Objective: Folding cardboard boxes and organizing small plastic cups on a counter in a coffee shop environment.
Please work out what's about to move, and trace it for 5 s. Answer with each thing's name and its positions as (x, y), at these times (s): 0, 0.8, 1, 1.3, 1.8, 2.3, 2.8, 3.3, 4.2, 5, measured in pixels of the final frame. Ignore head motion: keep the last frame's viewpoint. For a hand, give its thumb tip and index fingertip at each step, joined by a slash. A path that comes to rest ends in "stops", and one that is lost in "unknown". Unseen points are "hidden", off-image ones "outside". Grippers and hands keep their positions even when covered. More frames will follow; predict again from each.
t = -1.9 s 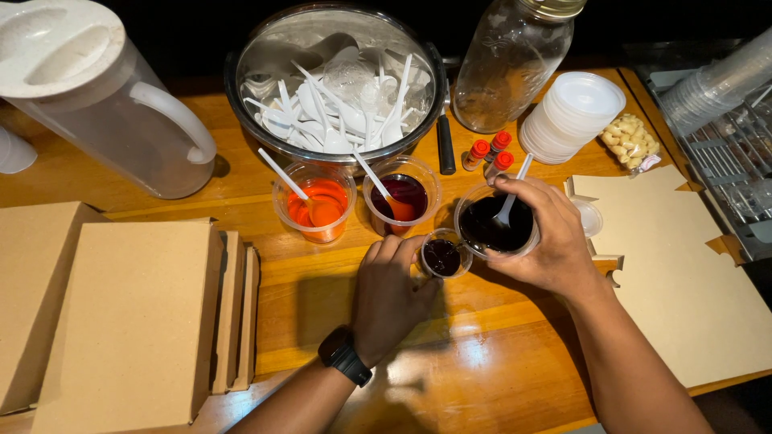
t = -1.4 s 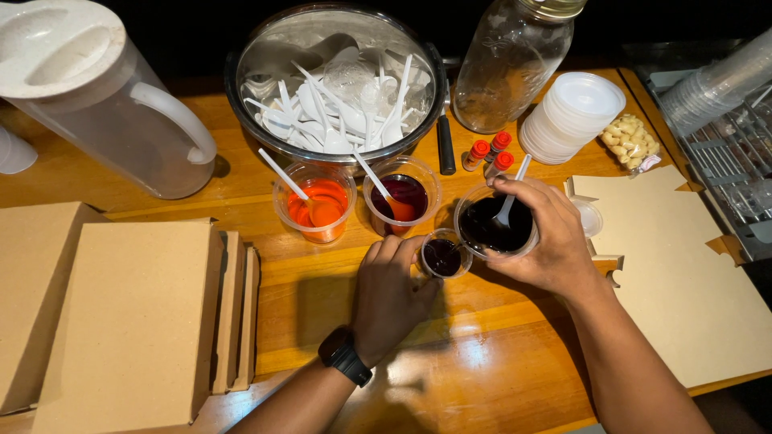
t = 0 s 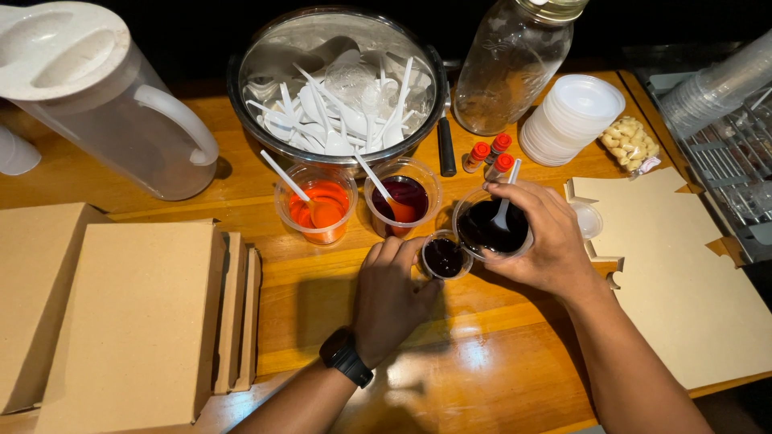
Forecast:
large clear cup of dark liquid with spoon: (492, 224) (497, 195) stops
small clear portion cup: (445, 256) (444, 263) (443, 265) (444, 267) (445, 269) (449, 263) (454, 264) stops
left hand: (436, 289)/(430, 245) (446, 292)/(429, 251) (443, 291)/(430, 256) (446, 292)/(430, 254) (459, 295)/(431, 258) (461, 293)/(435, 253) (469, 291)/(439, 252) (464, 290)/(440, 251) (475, 292)/(446, 255) (473, 294)/(447, 258)
right hand: (472, 245)/(494, 188) (471, 236)/(520, 178) (473, 238)/(514, 185) (494, 245)/(540, 174) (518, 240)/(562, 172) (525, 213)/(568, 152) (535, 204)/(566, 141) (547, 192)/(566, 141) (558, 282)/(581, 176) (469, 224)/(508, 152)

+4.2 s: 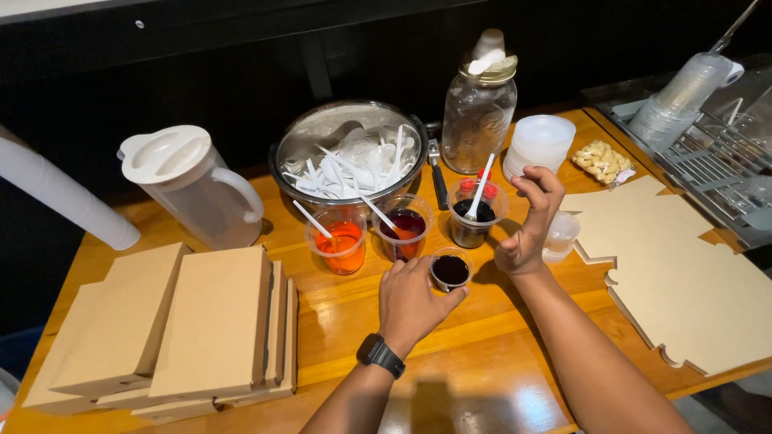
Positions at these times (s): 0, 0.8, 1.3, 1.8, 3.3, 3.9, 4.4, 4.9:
large clear cup of dark liquid with spoon: (475, 213) (474, 214) (475, 214) (476, 231) stops
right hand: (508, 256)/(516, 180) (451, 236)/(469, 176) (460, 239)/(475, 179) (467, 263)/(458, 200) (470, 264)/(452, 208) stops

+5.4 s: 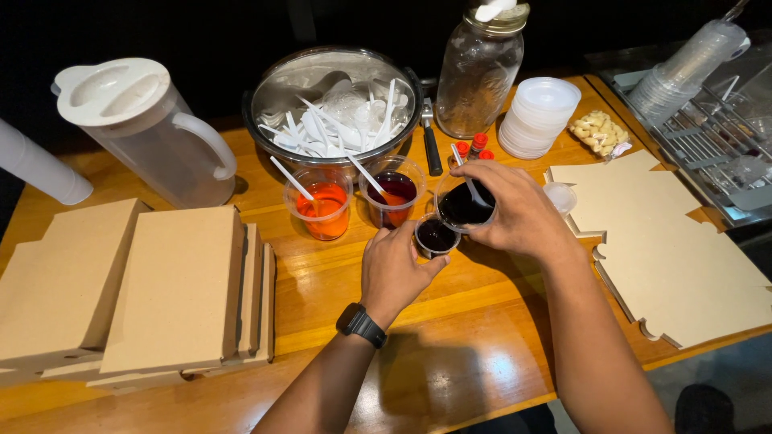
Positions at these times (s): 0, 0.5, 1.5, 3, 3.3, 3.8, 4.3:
large clear cup of dark liquid with spoon: (466, 204) (466, 205) (478, 182) (469, 186) stops
right hand: (468, 233)/(452, 173) (469, 235)/(452, 172) (443, 190)/(493, 140) (354, 78)/(352, 78) (363, 65)/(350, 59) (379, 68)/(379, 65) (399, 116)/(400, 113)

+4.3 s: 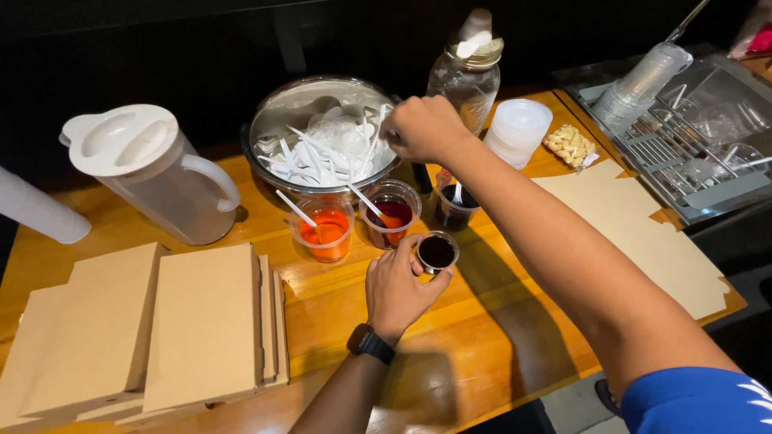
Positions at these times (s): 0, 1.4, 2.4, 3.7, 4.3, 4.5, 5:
left hand: (446, 275)/(420, 239) (422, 257)/(419, 250) (430, 253)/(423, 243) (425, 254)/(430, 228) (428, 256)/(436, 226) (445, 260)/(433, 228) (433, 260)/(429, 253)
right hand: (393, 142)/(393, 138) (458, 249)/(459, 233) (459, 255)/(461, 248) (460, 253)/(451, 228) (467, 254)/(453, 227) (471, 244)/(464, 230) (449, 274)/(462, 260)

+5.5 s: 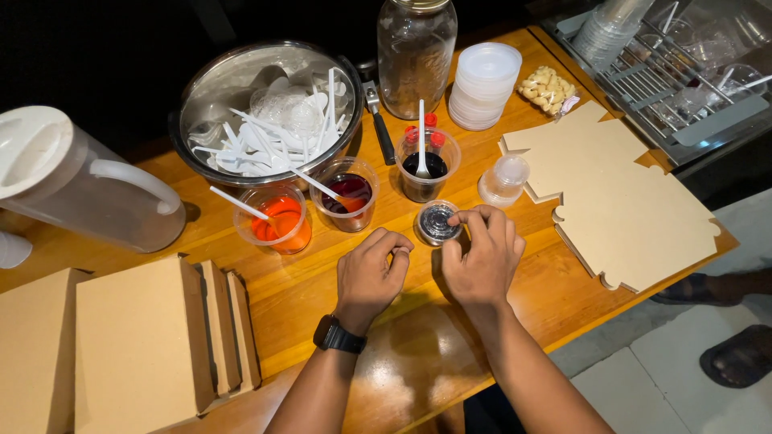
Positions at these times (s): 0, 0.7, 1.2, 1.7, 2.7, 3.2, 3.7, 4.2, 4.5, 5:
small clear portion cup: (438, 224) (443, 215) (441, 212) (441, 212) (441, 212) (441, 212) (441, 212) (441, 212) (441, 212) (435, 209)
small brown cardboard box: (141, 345) (141, 345) (141, 345) (190, 357) (414, 293) (410, 309) (385, 297) (444, 264) (434, 310) (443, 338)
white napkin-wrapped cutlery: hidden hidden hidden hidden hidden hidden hidden (390, 342) (422, 376) (430, 392)
left hand: (402, 251)/(409, 250) (405, 256)/(394, 271) outside (232, 429)/outside (390, 318)/(362, 246) (379, 336)/(384, 257) (371, 361)/(338, 258) (305, 309)/(360, 240) (360, 310)/(370, 272) (377, 328)/(396, 316)
right hand: (454, 242)/(455, 228) (457, 236)/(446, 229) (430, 251)/(440, 257) (412, 272)/(416, 297) (407, 367)/(448, 244) (466, 335)/(409, 306) (378, 359)/(383, 270) (535, 232)/(499, 194) (495, 253)/(465, 243) (425, 228)/(447, 221)

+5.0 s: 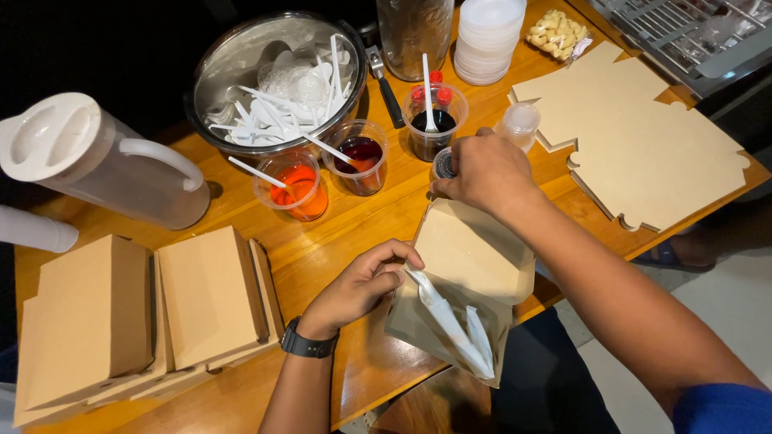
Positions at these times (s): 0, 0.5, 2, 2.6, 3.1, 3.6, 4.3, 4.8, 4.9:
small clear portion cup: (446, 166) (478, 152) (415, 298) (414, 302) (415, 297) (415, 297) hidden hidden hidden
small clear plastic lid: (446, 163) (478, 149) (415, 295) (414, 299) (415, 294) (415, 294) hidden hidden hidden
small brown cardboard box: (462, 287) (458, 270) (465, 267) (464, 268) (458, 266) (429, 242) (456, 266) (455, 260) (453, 258)
white napkin-wrapped cutlery: (454, 325) (454, 325) (454, 325) (454, 325) (454, 325) (442, 270) hidden hidden hidden
left hand: (398, 279)/(415, 267) (403, 289)/(419, 234) (395, 316)/(421, 219) (396, 316)/(420, 220) (379, 271)/(381, 247) (385, 251)/(365, 202) (410, 302)/(444, 264) (447, 299)/(452, 252) (442, 295)/(451, 252)
right hand: (437, 183)/(459, 175) (467, 177)/(496, 169) (440, 321)/(438, 296) (440, 320)/(426, 301) (525, 210)/(554, 175) (481, 207)/(469, 150) (512, 256)/(492, 243) (505, 268)/(500, 259) (505, 266)/(516, 242)

